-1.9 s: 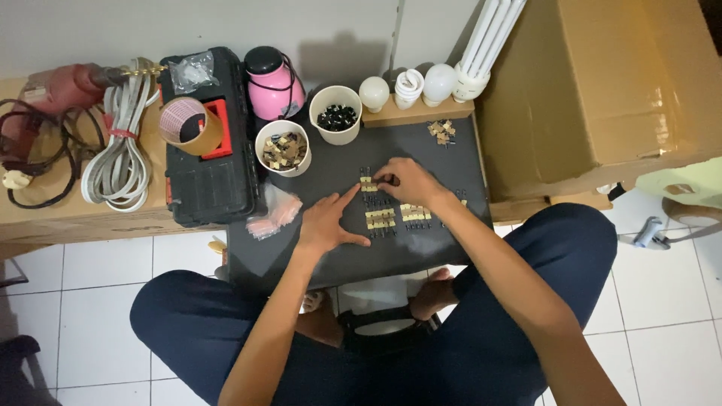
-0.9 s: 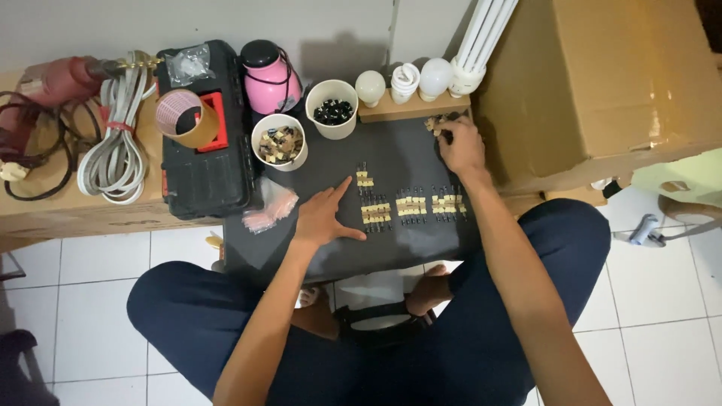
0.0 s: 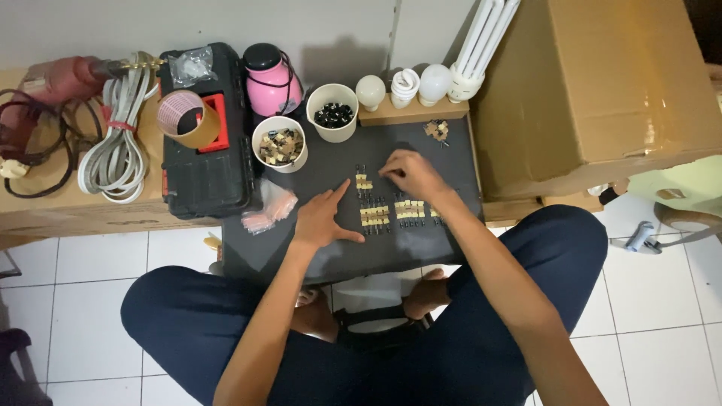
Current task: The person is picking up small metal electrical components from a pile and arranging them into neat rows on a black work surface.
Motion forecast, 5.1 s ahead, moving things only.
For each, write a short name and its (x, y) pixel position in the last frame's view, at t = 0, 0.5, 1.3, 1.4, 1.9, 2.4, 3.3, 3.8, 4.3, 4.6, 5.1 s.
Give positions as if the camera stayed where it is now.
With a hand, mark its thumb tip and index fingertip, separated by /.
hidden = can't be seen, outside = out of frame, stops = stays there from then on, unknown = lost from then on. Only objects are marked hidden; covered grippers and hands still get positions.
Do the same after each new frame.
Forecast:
small brass electrical component: (381, 173) (379, 172) (368, 176) stops
small brass electrical component: hidden hidden hidden hidden hidden (438, 134) (394, 164) (388, 174) (390, 173) (377, 169) (374, 172)
right hand: (388, 174)/(381, 172) (382, 178)/(380, 164) (372, 171)/(369, 160) (372, 171)/(368, 161) (374, 172)/(370, 161) (438, 141)/(437, 133) (401, 168)/(396, 166) (393, 167)/(384, 161) (388, 177)/(394, 164) (377, 175)/(376, 162) (374, 168)/(372, 160)

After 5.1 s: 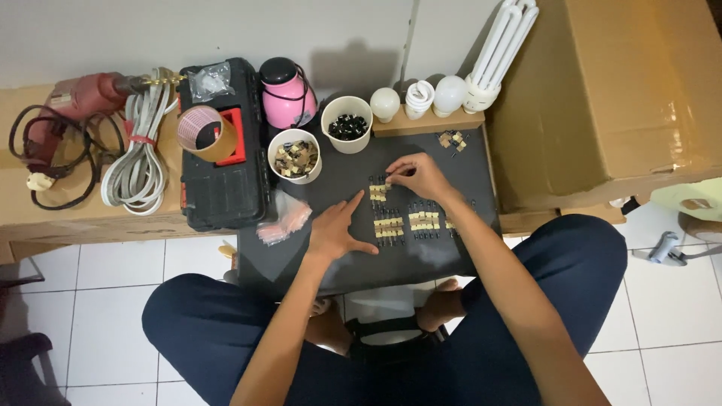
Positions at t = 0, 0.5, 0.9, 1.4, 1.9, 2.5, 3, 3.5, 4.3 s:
small brass electrical component: hidden hidden hidden (454, 147) (454, 158) (449, 163) (442, 167) (430, 179) (408, 187)
right hand: (388, 179)/(386, 171) (390, 177)/(388, 173) (389, 178)/(389, 170) (453, 151)/(463, 140) (455, 166)/(458, 152) (452, 170)/(457, 155) (450, 167)/(443, 160) (437, 183)/(426, 171) (410, 196)/(405, 183)

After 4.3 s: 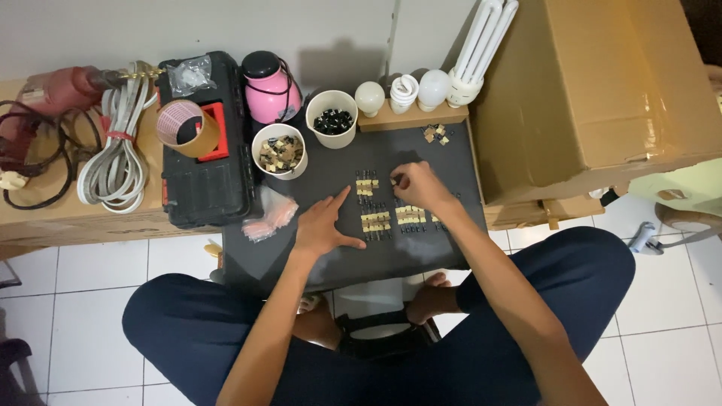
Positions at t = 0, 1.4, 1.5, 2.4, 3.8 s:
small brass electrical component: (395, 182) (384, 185) (383, 185) (375, 190) (375, 189)
right hand: (397, 190)/(392, 177) (385, 188)/(384, 183) (384, 188)/(383, 183) (378, 190)/(378, 186) (447, 144)/(451, 132)

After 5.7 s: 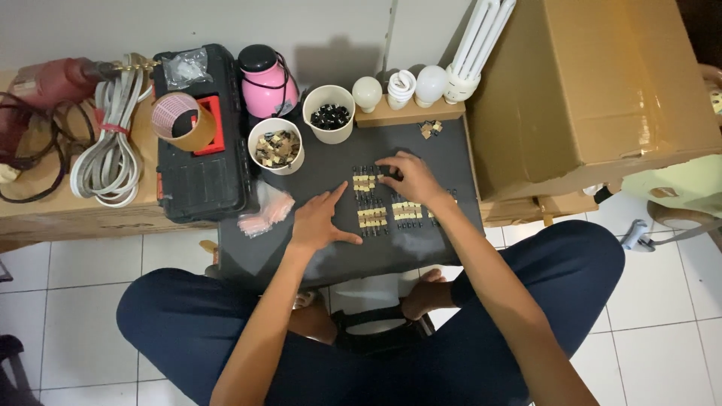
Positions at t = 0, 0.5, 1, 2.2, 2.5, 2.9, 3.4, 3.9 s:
small brass electrical component: hidden hidden hidden (421, 141) (415, 145) (413, 152) (404, 171) (381, 185)
right hand: (384, 177)/(377, 162) (382, 179)/(377, 164) (383, 173)/(380, 156) (432, 138)/(424, 135) (415, 143)/(422, 140) (409, 157)/(416, 146) (403, 168)/(402, 165) (380, 179)/(382, 180)

